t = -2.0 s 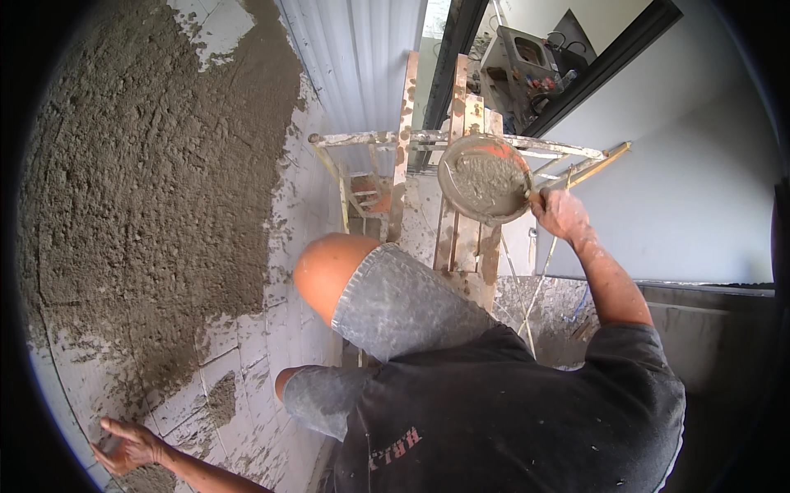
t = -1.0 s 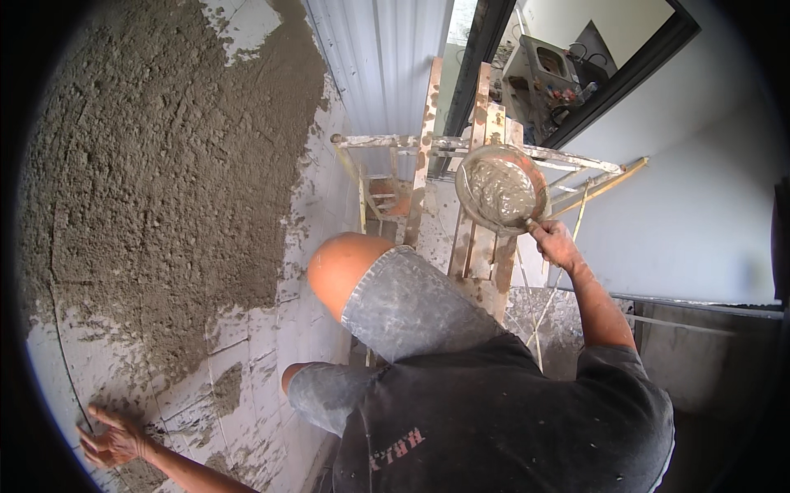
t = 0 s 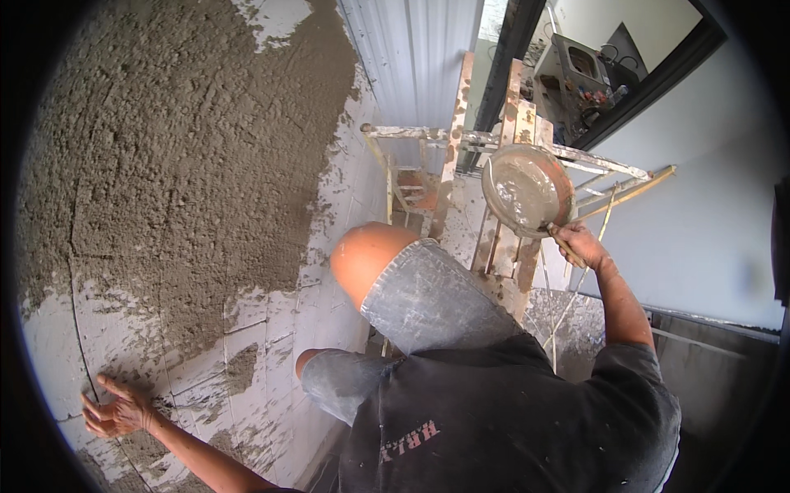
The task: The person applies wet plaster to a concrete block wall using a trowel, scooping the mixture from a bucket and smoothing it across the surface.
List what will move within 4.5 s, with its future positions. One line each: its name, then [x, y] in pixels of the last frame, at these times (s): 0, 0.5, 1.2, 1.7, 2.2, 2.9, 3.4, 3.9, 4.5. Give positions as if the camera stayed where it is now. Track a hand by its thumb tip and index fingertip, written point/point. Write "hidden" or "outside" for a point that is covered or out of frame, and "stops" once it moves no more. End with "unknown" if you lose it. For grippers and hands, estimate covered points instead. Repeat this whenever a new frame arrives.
wooden-handled trowel: [547, 227] [565, 197] [548, 227] [563, 193] [547, 227] [555, 207] [539, 230] [538, 224] [560, 88]
left hand: [100, 374]/[81, 392] [95, 375]/[82, 394] [96, 374]/[83, 393] [96, 374]/[83, 393] [96, 374]/[84, 393] [98, 375]/[83, 394] [97, 386]/[79, 403] [88, 398]/[79, 418] unknown
right hand: [553, 229]/[562, 246] [572, 207]/[580, 208] [554, 231]/[561, 249] [573, 204]/[580, 203] [554, 231]/[567, 246] [557, 209]/[567, 211] [547, 238]/[547, 250] [544, 241]/[540, 251] [547, 109]/[543, 109]

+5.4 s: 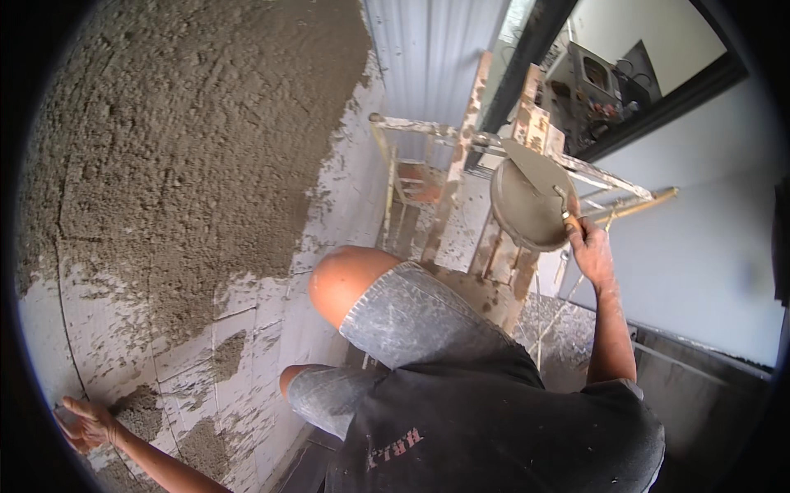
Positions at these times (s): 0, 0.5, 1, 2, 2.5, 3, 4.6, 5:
wooden-handled trowel: [552, 187] [543, 237] [552, 227] [557, 234] [544, 241] [567, 227] [559, 186] [569, 199]
right hand: [573, 225]/[576, 221] [555, 245]/[551, 259] [561, 249]/[550, 262] [562, 268]/[569, 270] [554, 252]/[549, 262] [576, 260]/[568, 269] [549, 228]/[557, 228] [580, 238]/[580, 242]

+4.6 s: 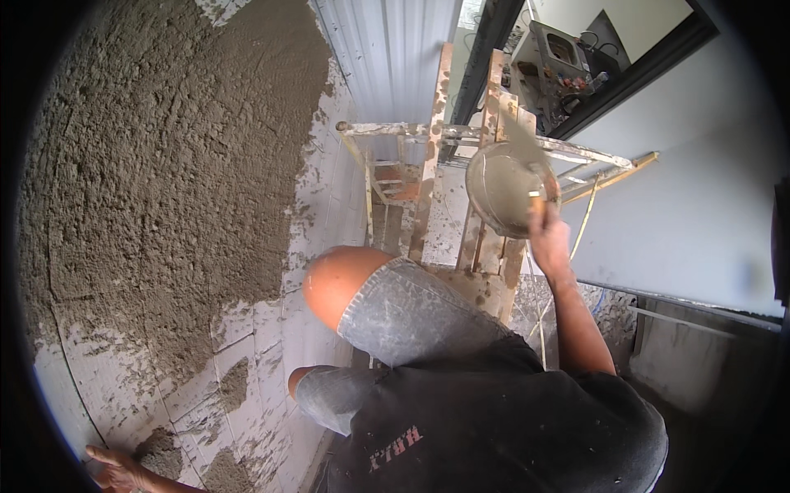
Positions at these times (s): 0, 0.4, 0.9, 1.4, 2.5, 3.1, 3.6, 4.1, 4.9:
wooden-handled trowel: [531, 166] [543, 177] [525, 226] [531, 193] [492, 158] [525, 222] [541, 180] [201, 34] [536, 202]
right hand: [527, 210]/[535, 209] [560, 216]/[561, 219] [540, 235]/[536, 248] [548, 216]/[538, 232] [513, 202]/[515, 199] [540, 232]/[531, 241] [559, 207]/[546, 219] [194, 70]/[212, 57] [545, 221]/[553, 226]

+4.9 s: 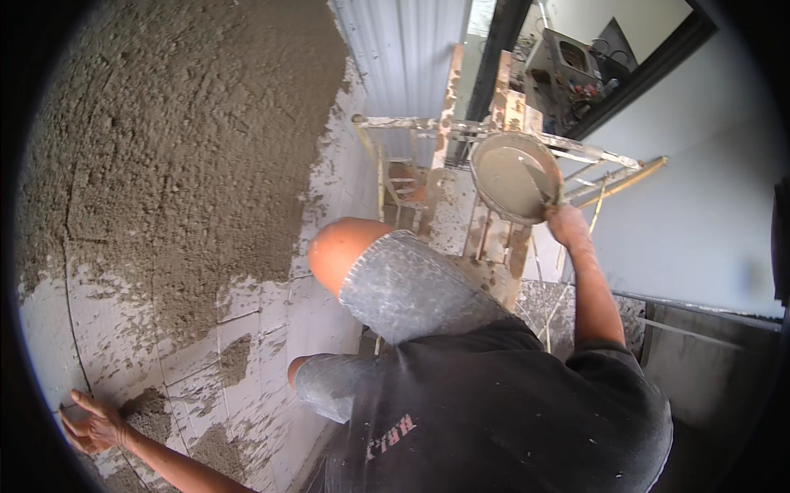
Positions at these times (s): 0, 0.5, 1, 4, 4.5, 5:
wooden-handled trowel: [542, 194] [535, 200] [518, 45] [528, 192] [544, 172] [539, 103]
right hand: [551, 211]/[558, 218] [549, 219]/[540, 231] [506, 70]/[504, 77] [541, 222]/[532, 228] [545, 205]/[533, 210] [532, 125]/[525, 129]

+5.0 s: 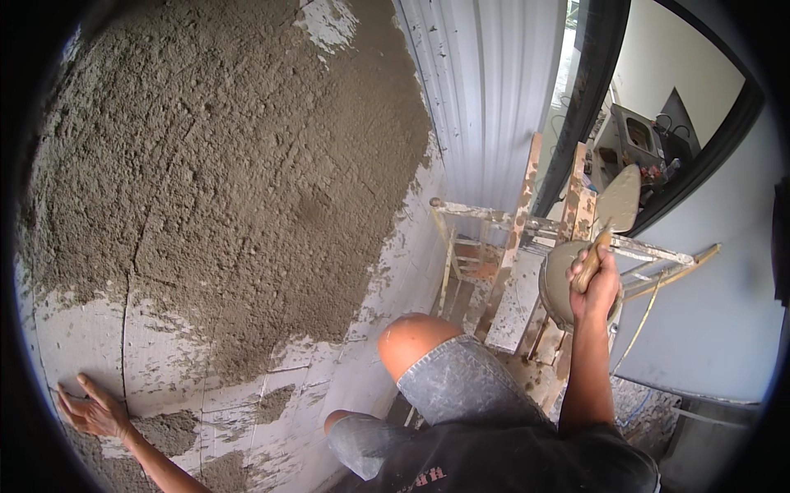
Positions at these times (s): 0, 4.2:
wooden-handled trowel: [611, 222] [626, 312]
right hand: [602, 246]/[595, 248] [608, 351]/[598, 354]

